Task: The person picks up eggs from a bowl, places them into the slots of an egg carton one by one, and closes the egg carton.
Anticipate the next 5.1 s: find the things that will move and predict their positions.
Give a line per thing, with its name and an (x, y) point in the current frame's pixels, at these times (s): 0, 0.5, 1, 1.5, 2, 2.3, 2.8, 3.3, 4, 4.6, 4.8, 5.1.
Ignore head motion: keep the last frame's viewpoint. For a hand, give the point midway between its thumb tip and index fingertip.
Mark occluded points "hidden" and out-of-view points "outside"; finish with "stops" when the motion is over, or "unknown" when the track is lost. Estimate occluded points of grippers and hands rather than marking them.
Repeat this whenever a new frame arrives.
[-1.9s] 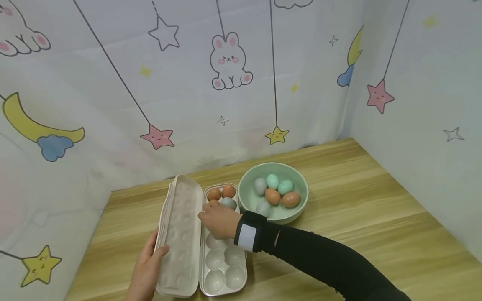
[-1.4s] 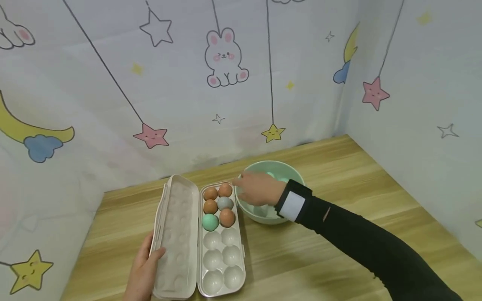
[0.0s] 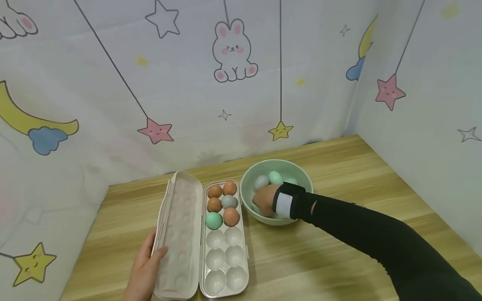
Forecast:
gray egg: (258, 208) (257, 204) (250, 200) (232, 209) (226, 237) (229, 241) (229, 239) (230, 238) stops
right hand: (262, 207) (254, 202) (243, 201) (224, 211) (222, 234) (226, 238) (225, 236) (226, 235) (236, 219) (274, 184) (281, 188) (284, 199)

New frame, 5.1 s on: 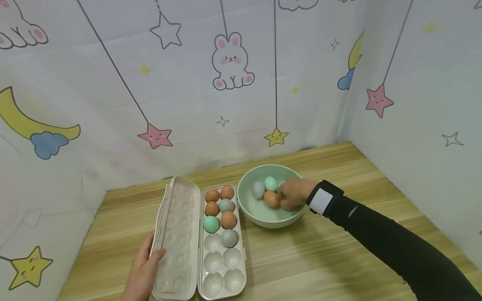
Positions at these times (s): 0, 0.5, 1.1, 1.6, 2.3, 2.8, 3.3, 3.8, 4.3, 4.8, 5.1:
brown egg: (288, 204) (285, 209) (273, 197) (260, 194) (219, 221) (209, 244) stops
right hand: (280, 202) (279, 208) (263, 194) (253, 196) (213, 225) (205, 243) (206, 244) (206, 244) (224, 208) (253, 188) (251, 188)

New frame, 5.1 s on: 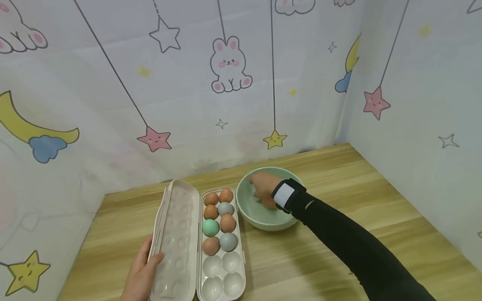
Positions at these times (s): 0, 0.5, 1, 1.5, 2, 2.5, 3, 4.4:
gray egg: (257, 195) (252, 195) (247, 195) (242, 193) (234, 223) (228, 259) (226, 266) (229, 261)
right hand: (249, 190) (249, 201) (243, 195) (235, 192) (230, 223) (225, 257) (224, 262) (230, 229)

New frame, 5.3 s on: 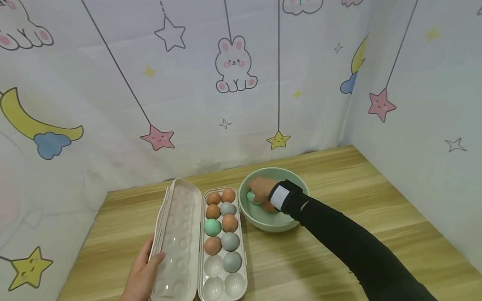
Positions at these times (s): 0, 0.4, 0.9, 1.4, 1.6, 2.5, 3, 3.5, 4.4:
mint green egg: (253, 197) (253, 199) (253, 198) (255, 196) (253, 199) (216, 252) (209, 261) (209, 268) (212, 265)
right hand: (248, 197) (248, 200) (246, 197) (248, 196) (245, 200) (211, 254) (208, 258) (209, 264) (213, 252)

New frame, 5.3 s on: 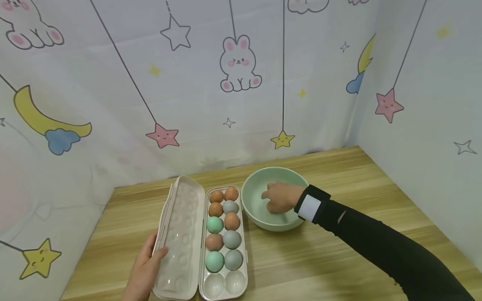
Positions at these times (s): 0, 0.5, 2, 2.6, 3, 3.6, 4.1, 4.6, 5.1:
brown egg: (273, 207) (271, 212) (253, 216) (236, 269) (230, 273) (229, 283) (229, 285) (230, 285) (232, 282)
right hand: (261, 200) (266, 211) (249, 218) (231, 270) (224, 275) (226, 284) (229, 283) (227, 284) (230, 241)

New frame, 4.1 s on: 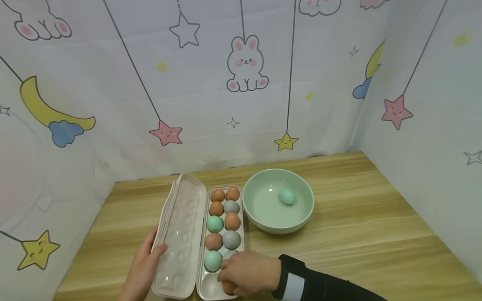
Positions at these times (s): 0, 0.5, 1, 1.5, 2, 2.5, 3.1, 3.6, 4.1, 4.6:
mint green egg: (287, 196) (287, 196) (287, 196) (285, 197) (283, 197) (282, 217) (273, 211) (251, 232) (213, 274) (208, 285)
right hand: (228, 284) (226, 285) (231, 242) (268, 200) (278, 204) (276, 218) (267, 216) (244, 233) (208, 275) (203, 285)

